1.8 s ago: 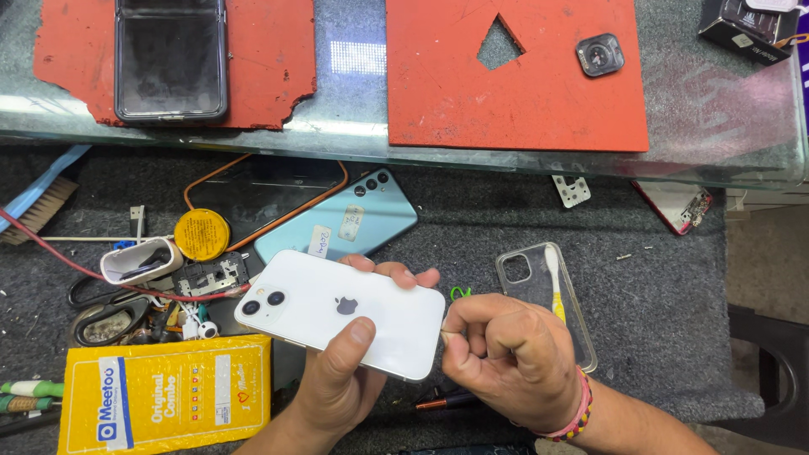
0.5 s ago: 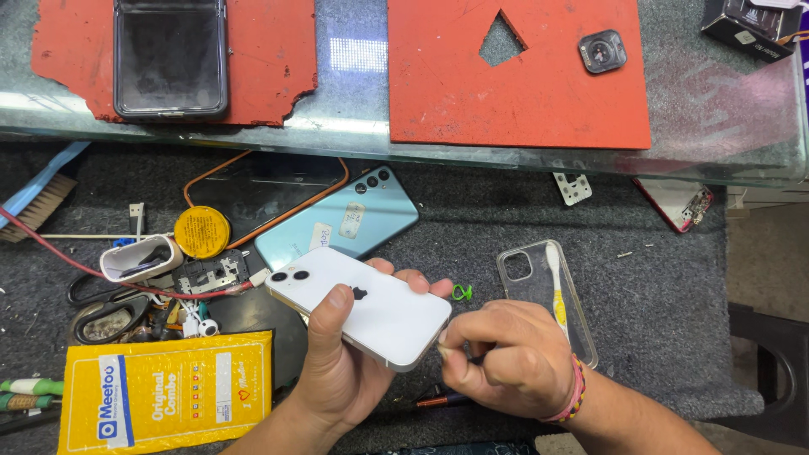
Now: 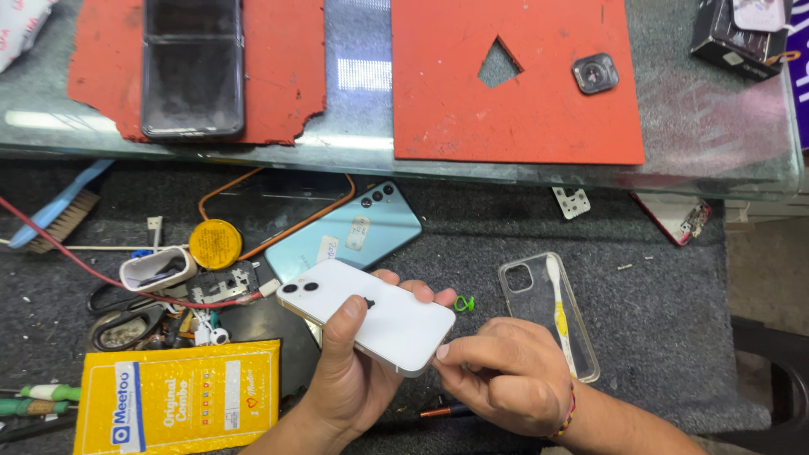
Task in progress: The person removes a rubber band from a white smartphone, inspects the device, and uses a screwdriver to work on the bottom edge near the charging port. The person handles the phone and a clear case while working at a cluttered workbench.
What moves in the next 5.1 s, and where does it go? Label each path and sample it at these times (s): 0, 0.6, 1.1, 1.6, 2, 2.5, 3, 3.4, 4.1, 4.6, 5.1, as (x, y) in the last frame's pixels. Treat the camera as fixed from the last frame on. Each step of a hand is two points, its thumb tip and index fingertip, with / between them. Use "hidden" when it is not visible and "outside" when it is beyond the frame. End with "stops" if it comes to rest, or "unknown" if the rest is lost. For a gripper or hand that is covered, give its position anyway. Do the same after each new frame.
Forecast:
white iPhone: (367, 316) (373, 321) (401, 312) (399, 302) (383, 297) (393, 289) (402, 303) (422, 309) (427, 297) (435, 306) (429, 316)
left hand: (353, 302)/(395, 282) (383, 306)/(407, 280) (408, 331)/(420, 273) (400, 323)/(406, 260) (394, 324)/(375, 250) (321, 289)/(371, 252) (340, 304)/(343, 230) (346, 290)/(394, 259) (368, 302)/(376, 257) (368, 293)/(409, 273) (406, 348)/(400, 304)
right hand: (436, 361)/(483, 376) (434, 363)/(439, 340) (465, 349)/(470, 321) (459, 338)/(466, 313) (446, 340)/(443, 313) (459, 328)/(424, 298) (515, 322)/(442, 315) (483, 341)/(456, 333) (496, 310)/(490, 279) (483, 329)/(493, 303) (459, 326)/(465, 306)

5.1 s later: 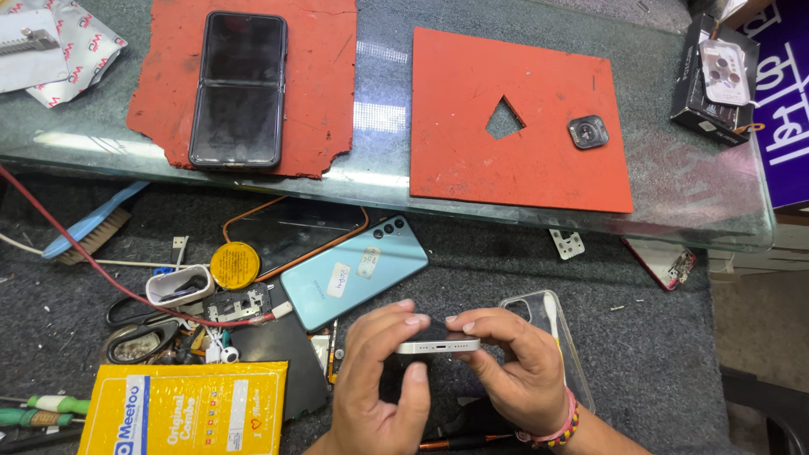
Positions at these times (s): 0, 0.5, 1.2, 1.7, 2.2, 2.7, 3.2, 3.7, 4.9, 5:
white iPhone: (436, 339) (437, 341) (436, 348) (437, 343) (441, 341) (437, 346) (439, 348) (440, 354) (410, 378) (411, 379)
orange and black screwdriver: (463, 442) (463, 442) (463, 442) (463, 442) (463, 442) (448, 438) (453, 442) (489, 442) (501, 444) (501, 445)
green rubber band: hidden hidden hidden (463, 330) (494, 309) (485, 303) stops
left hand: (415, 367)/(413, 325) (423, 351)/(422, 330) (441, 365)/(431, 344) (436, 364)/(428, 344) (437, 361)/(429, 340) (438, 366)/(431, 345) (441, 368)/(429, 345) (452, 377)/(432, 350) (448, 398)/(434, 363) (450, 398)/(436, 363)
right hand: (463, 351)/(469, 332) (452, 348)/(447, 320) (449, 354)/(439, 324) (496, 324)/(499, 300) (494, 325)/(493, 304) (461, 453)/(448, 421) outside/(457, 449) outside/(496, 450) outside/(529, 433) outside/(530, 434)

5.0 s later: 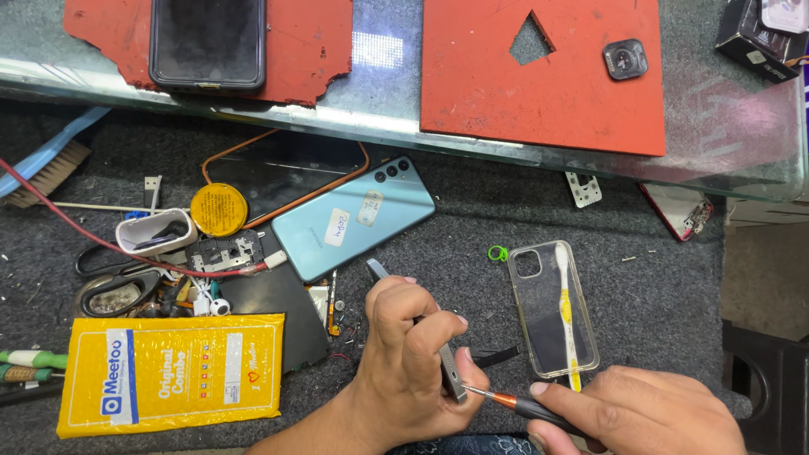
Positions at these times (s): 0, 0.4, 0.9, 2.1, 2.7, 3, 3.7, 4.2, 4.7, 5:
orange and black screwdriver: (531, 408) (533, 405) (538, 404) (554, 401) (557, 402) (553, 398) (552, 399) (549, 397) (538, 397) (537, 397)
left hand: (463, 354)/(455, 319) (468, 350)/(459, 319) (470, 348)/(460, 318) (505, 346)/(469, 323) (502, 347)/(470, 324) (504, 347)/(473, 327) (503, 346)/(475, 325) (504, 342)/(478, 323) (514, 345)/(484, 325) (513, 347)/(483, 324)
right hand: (534, 430)/(543, 388) (535, 426)/(545, 385) (542, 423)/(551, 384) (564, 419)/(564, 381) (582, 426)/(575, 385) (583, 426)/(575, 384) (564, 427)/(574, 381) (561, 418)/(567, 379) (547, 420)/(545, 382) (550, 435)/(533, 385)

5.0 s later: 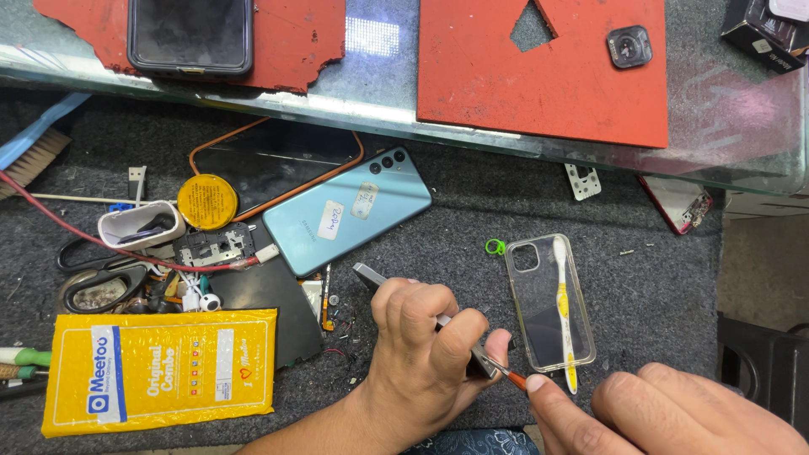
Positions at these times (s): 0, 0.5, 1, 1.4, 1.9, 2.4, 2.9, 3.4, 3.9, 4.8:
orange and black screwdriver: (540, 393) (546, 397) (551, 401) (550, 402) (544, 399) (553, 399) (552, 400) (557, 402) (557, 390) (543, 392)
right hand: (549, 430)/(534, 380) (554, 432)/(535, 397) (563, 431)/(531, 402) (551, 420)/(569, 412) (530, 415)/(539, 358) (552, 431)/(531, 390) (549, 430)/(545, 391) (548, 414)/(526, 380) (570, 428)/(533, 378) (534, 412)/(553, 388)

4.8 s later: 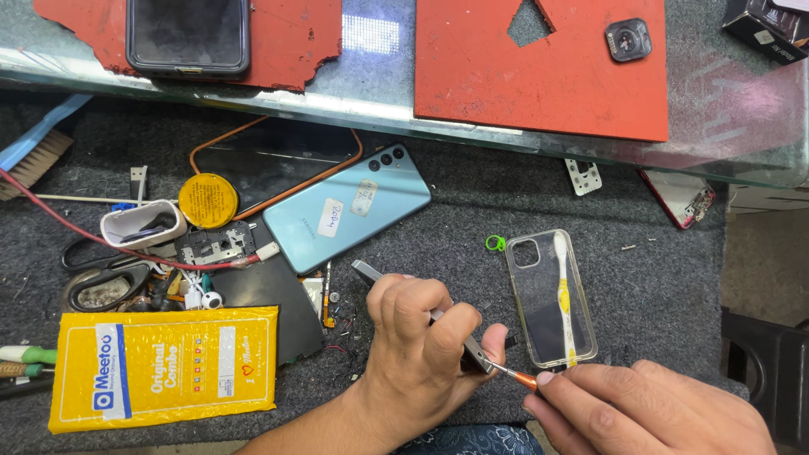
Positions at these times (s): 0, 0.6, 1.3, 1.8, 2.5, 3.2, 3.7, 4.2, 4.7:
right hand: (532, 408)/(551, 384) (531, 399)/(546, 374) (563, 411)/(532, 387) (565, 404)/(531, 389) (530, 393)/(542, 363) (547, 408)/(529, 386) (548, 413)/(527, 392) (537, 391)/(538, 353) (552, 407)/(525, 383)

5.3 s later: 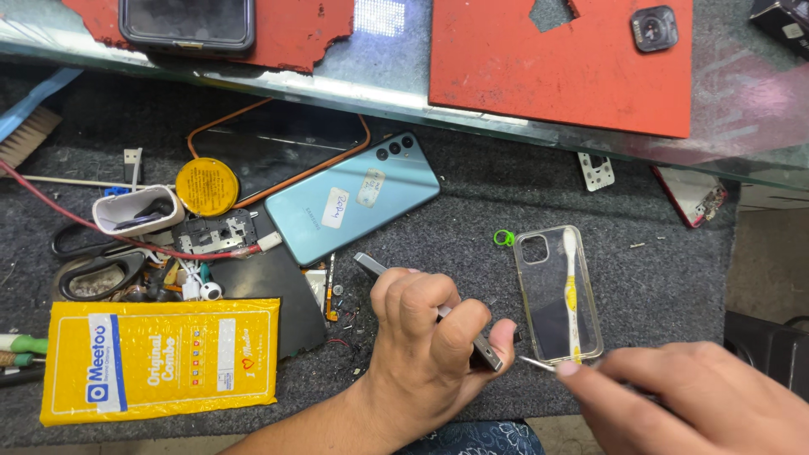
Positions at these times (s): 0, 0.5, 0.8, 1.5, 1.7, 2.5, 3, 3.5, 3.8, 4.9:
white iPhone: (436, 312) (439, 310) (439, 311) (448, 315) (451, 317) (473, 316) (461, 322) (453, 321) (456, 324) (468, 327)
orange and black screwdriver: (592, 378) (538, 333) (517, 381) (517, 381) (517, 381) (517, 381) (517, 381) (517, 381) hidden hidden
left hand: (511, 329)/(486, 310) (509, 327)/(481, 308) (509, 326)/(485, 309) (513, 327)/(499, 315) (516, 334)/(504, 317) (501, 333)/(496, 271) (491, 350)/(467, 277) (508, 357)/(464, 283) (501, 356)/(478, 292) (494, 349)/(490, 293)
right hand: (582, 390)/(569, 365) (517, 338)/(521, 306) (522, 353)/(536, 338) (490, 372)/(537, 404) (494, 366)/(536, 390) (527, 347)/(545, 315) (488, 376)/(502, 333) (477, 377)/(494, 345) (460, 377)/(478, 324) (474, 359)/(508, 335)

